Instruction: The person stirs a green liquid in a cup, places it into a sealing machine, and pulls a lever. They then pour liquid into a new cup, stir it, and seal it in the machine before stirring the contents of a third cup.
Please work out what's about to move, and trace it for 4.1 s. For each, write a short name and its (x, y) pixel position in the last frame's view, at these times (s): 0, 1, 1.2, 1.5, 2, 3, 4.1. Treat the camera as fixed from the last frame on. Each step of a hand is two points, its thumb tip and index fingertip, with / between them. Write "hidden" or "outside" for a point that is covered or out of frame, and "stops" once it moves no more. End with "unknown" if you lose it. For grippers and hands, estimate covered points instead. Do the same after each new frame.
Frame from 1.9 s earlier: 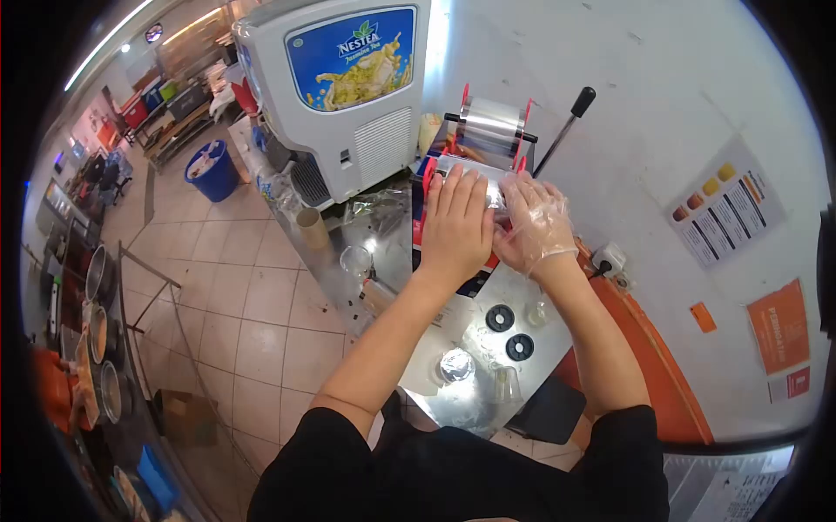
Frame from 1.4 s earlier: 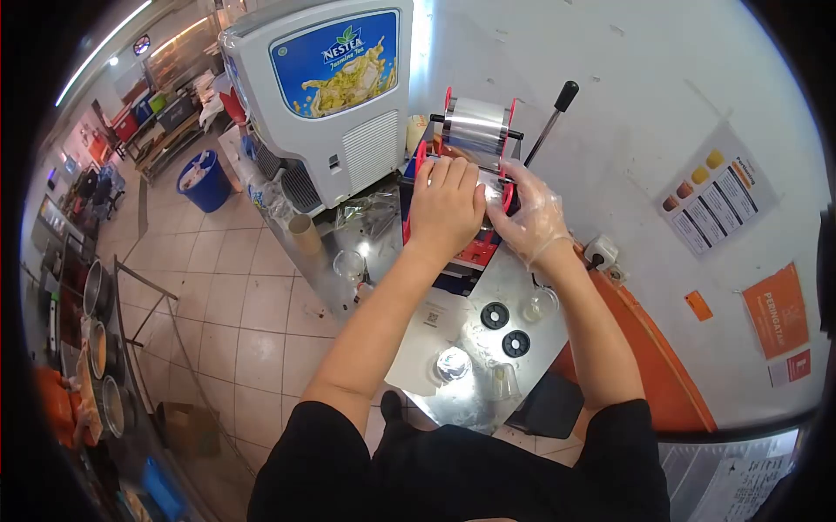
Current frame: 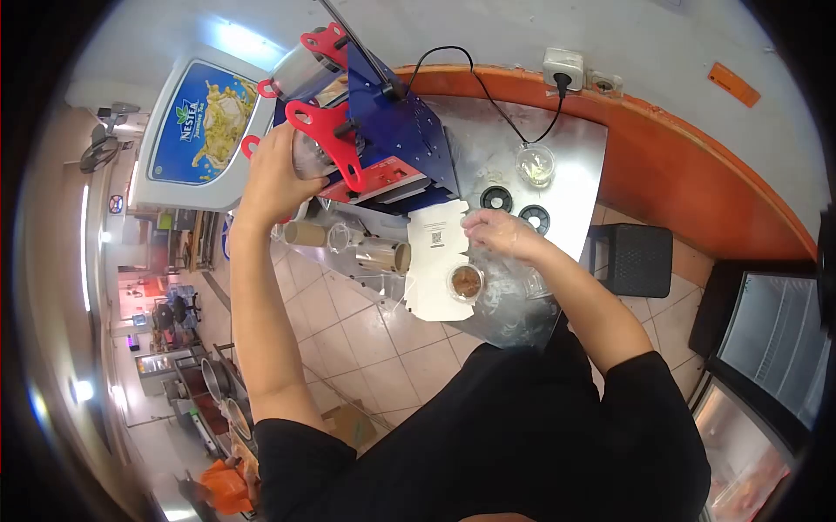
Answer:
clear film roll with red flanges: (308, 150) (293, 154) (287, 152) (296, 145) (303, 144) (300, 144) (295, 146)
shiny film roll with red flanges: (303, 68) (303, 68) (298, 70) (336, 52) (332, 54) (338, 54) (325, 64)
left hand: (315, 174)/(302, 116) (308, 176)/(282, 131) (311, 170)/(287, 134) (313, 175)/(293, 138) (312, 177)/(293, 140) (312, 173)/(299, 137) (313, 159)/(295, 127)
right hand: (468, 229)/(462, 225) (310, 78)/(302, 68) (266, 74)/(248, 50) (293, 85)/(293, 47) (307, 91)/(276, 62) (303, 81)/(305, 43) (306, 82)/(285, 49)

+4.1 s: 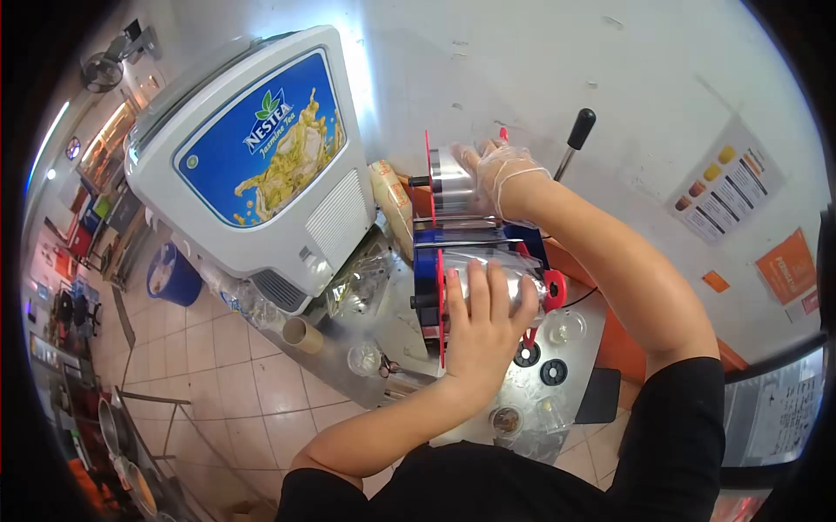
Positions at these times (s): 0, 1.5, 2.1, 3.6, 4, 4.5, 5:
clear film roll with red flanges: (491, 286) (486, 267) (478, 253) (489, 308) (493, 303) (488, 287) (475, 280)
metal sliding tray of the cup sealer: hidden (465, 349) (473, 360) (484, 392) stops
plastic cup of green drink: hidden hidden (470, 331) hidden hidden hidden (452, 335)
left hand: (507, 309)/(521, 273) (502, 294)/(504, 249) (501, 285)/(511, 226) (483, 343)/(500, 309) (487, 336)/(503, 302) (479, 322)/(496, 291) (495, 318)/(493, 268)
right hand: (481, 203)/(465, 144) (458, 361)/(458, 354) (449, 379)/(449, 372) (473, 362)/(482, 349) (473, 345)/(488, 332) (466, 380)/(472, 368) (393, 460)/(394, 455)

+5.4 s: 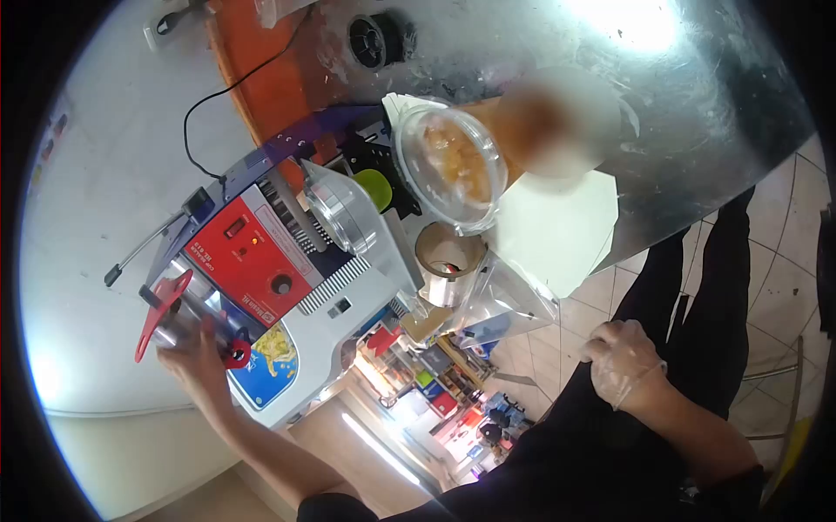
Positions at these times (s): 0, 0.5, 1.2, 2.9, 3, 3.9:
left hand: (205, 312)/(169, 326) (179, 329)/(166, 321) (169, 337)/(172, 324) (437, 356)/(442, 353) (424, 345)/(430, 343) (428, 399)/(437, 398)
right hand: (592, 360)/(589, 357) (637, 352)/(630, 349) (643, 340)/(638, 336) (642, 326)/(651, 310) (652, 315)/(664, 311) (421, 403)/(428, 386)

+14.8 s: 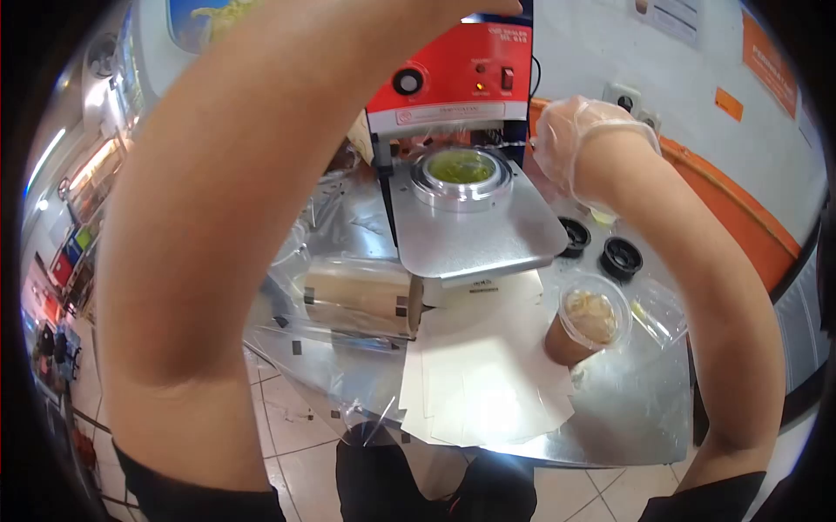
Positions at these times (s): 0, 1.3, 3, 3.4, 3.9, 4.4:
long twisted metal bar spoon: hidden (642, 246) (642, 292) (647, 289) (655, 295) (653, 294)

